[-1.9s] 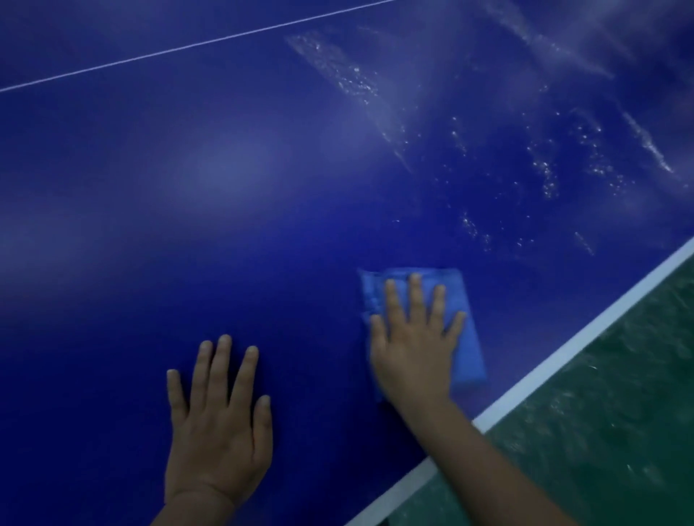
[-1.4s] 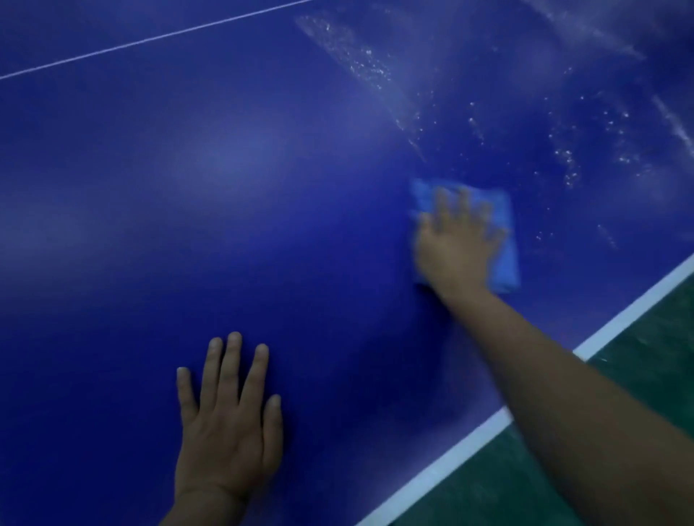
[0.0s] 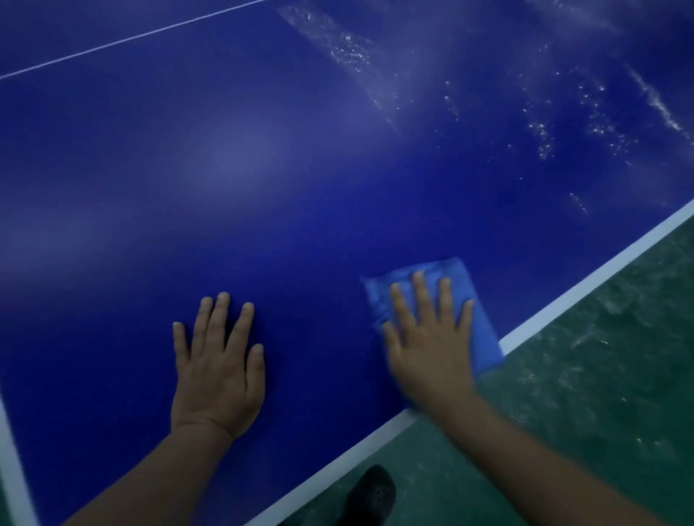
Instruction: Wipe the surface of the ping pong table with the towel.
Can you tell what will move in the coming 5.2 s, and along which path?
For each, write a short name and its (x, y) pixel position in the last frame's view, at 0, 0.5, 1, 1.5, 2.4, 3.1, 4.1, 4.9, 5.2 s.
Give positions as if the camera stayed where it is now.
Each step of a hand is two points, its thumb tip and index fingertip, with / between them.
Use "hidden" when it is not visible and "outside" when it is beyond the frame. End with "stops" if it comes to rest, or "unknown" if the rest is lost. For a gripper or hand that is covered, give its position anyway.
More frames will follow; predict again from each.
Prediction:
folded blue towel: (434, 328) (474, 227) (456, 318) (429, 284) (389, 136) (435, 29) (358, 29) (337, 101) (357, 110)
left hand: (255, 344)/(243, 306) (247, 341)/(226, 303) (252, 341)/(238, 309) (255, 343)/(239, 308) (295, 176)/(262, 168) (292, 179)/(265, 176) (290, 174)/(266, 178) (296, 171)/(267, 165) (259, 208)/(231, 209)
right hand: (387, 325)/(396, 288) (437, 218)/(453, 191) (418, 332)/(409, 292) (388, 303)/(379, 267) (371, 159)/(352, 143) (403, 26)/(405, 7) (327, 27)/(326, 7) (314, 121)/(298, 106) (326, 129)/(313, 106)

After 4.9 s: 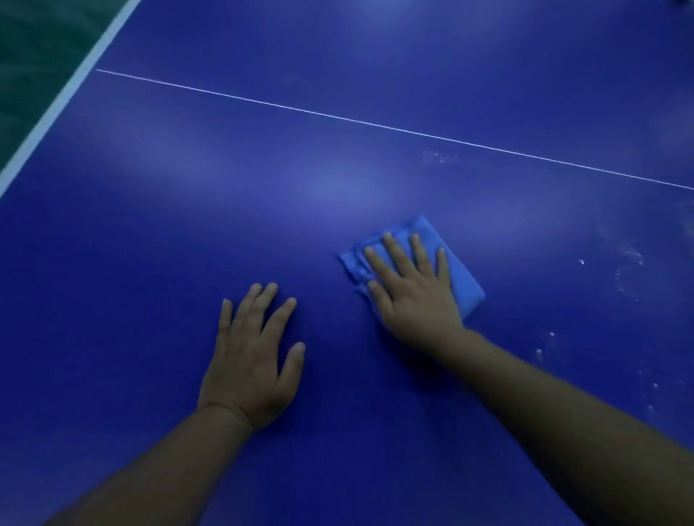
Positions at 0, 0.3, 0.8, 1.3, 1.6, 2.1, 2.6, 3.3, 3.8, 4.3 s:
folded blue towel: (412, 279) (426, 304) (468, 242) (380, 200) (373, 223) (397, 214) (258, 91) (365, 175) (400, 197) (355, 215)
left hand: (301, 344)/(291, 302) (233, 359)/(223, 323) (223, 354)/(216, 323) (228, 358)/(216, 326) (233, 355)/(217, 330) (214, 247)/(193, 227) (210, 251)/(194, 236) (215, 244)/(193, 233) stops
right hand: (374, 285)/(374, 254) (379, 301)/(386, 266) (433, 224)/(452, 204) (345, 186)/(357, 162) (335, 207)/(351, 180) (356, 198)/(372, 171) (225, 75)/(236, 59) (335, 171)/(339, 153) (365, 201)/(367, 178) (328, 240)/(314, 217)

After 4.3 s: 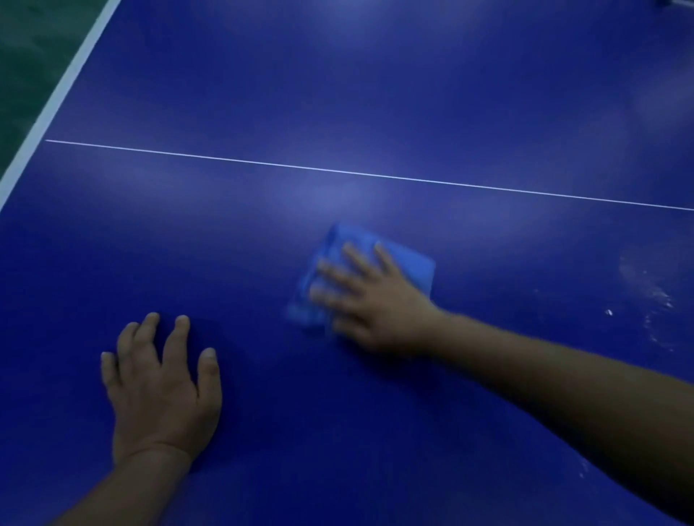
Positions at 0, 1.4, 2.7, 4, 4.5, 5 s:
folded blue towel: (363, 286) (533, 247) (518, 223) (569, 495) outside outside
left hand: (206, 350)/(176, 325) (208, 352)/(176, 321) (330, 449)/(313, 404) (333, 451)/(310, 401) (342, 459)/(309, 400) outside
right hand: (336, 320)/(317, 290) (490, 230)/(500, 205) (481, 208)/(486, 186) outside/(504, 478) outside outside

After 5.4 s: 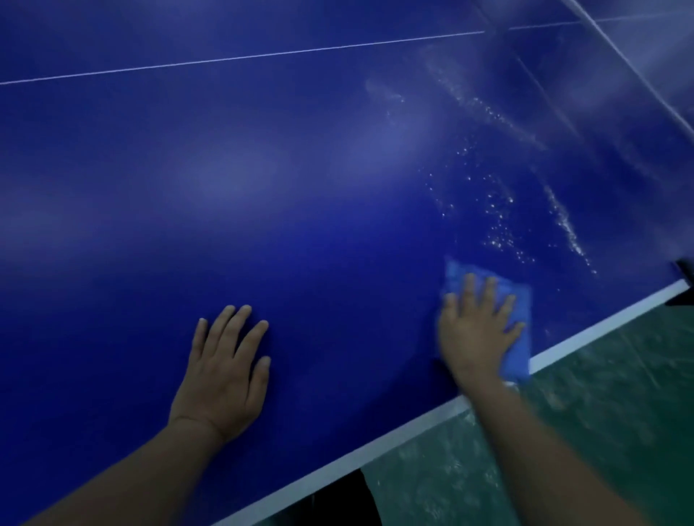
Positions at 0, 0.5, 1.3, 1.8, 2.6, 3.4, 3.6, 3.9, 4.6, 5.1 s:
folded blue towel: (487, 321) (515, 340) (440, 324) (421, 211) (376, 118) (405, 100) (329, 90) (428, 60) (437, 156) (436, 188)
left hand: (264, 357)/(258, 327) (266, 358)/(259, 326) (269, 361)/(259, 329) (327, 226)/(306, 213) (324, 179)/(299, 175) (324, 187)/(299, 179) (325, 185)/(301, 179) stops
right hand: (451, 297)/(471, 275) (480, 313)/(503, 292) (414, 341)/(400, 310) (410, 233)/(387, 220) (352, 131)/(338, 114) (376, 99)/(374, 81) (306, 95)/(297, 80) (403, 50)/(410, 38) (434, 180)/(408, 170) (432, 211)/(406, 199)

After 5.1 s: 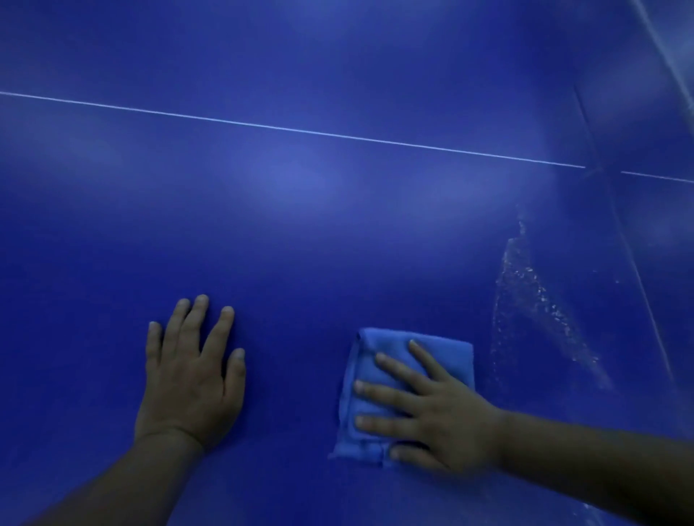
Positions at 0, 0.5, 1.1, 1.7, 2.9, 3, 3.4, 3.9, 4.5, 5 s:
folded blue towel: (406, 401) (434, 379) (470, 520) outside outside outside outside (217, 498) outside outside
left hand: (238, 351)/(221, 314) (240, 350)/(231, 313) (246, 403)/(230, 335) outside outside outside outside outside outside outside
right hand: (384, 435)/(353, 401) (399, 412)/(383, 367) outside/(409, 492) outside outside outside outside outside/(167, 461) outside outside

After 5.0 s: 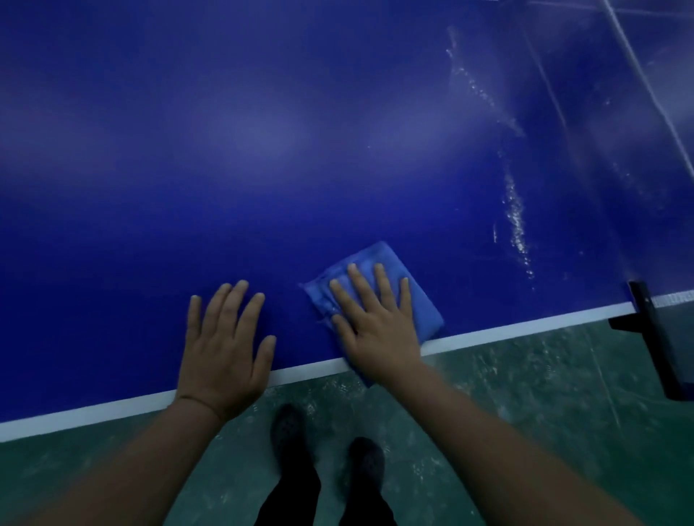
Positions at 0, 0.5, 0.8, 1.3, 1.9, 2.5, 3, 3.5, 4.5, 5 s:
folded blue towel: (373, 308) (413, 281) (435, 273) (409, 174) (490, 283) (366, 213) (386, 310) (419, 260) (361, 250) (386, 247)
left hand: (269, 336)/(251, 302) (268, 329)/(250, 299) (268, 327)/(249, 302) (271, 318)/(250, 300) (269, 329)/(250, 300) (265, 327)/(251, 298) (264, 327)/(252, 298) (178, 335)/(164, 307) (144, 337)/(132, 312) (142, 337)/(135, 312)
right hand: (339, 316)/(339, 282) (380, 285)/(380, 254) (399, 259)/(414, 231) (378, 155)/(393, 137) (461, 262)/(481, 239) (333, 226)/(327, 199) (380, 301)/(361, 288) (393, 252)/(391, 229) (339, 278)/(320, 252) (356, 258)/(345, 229)

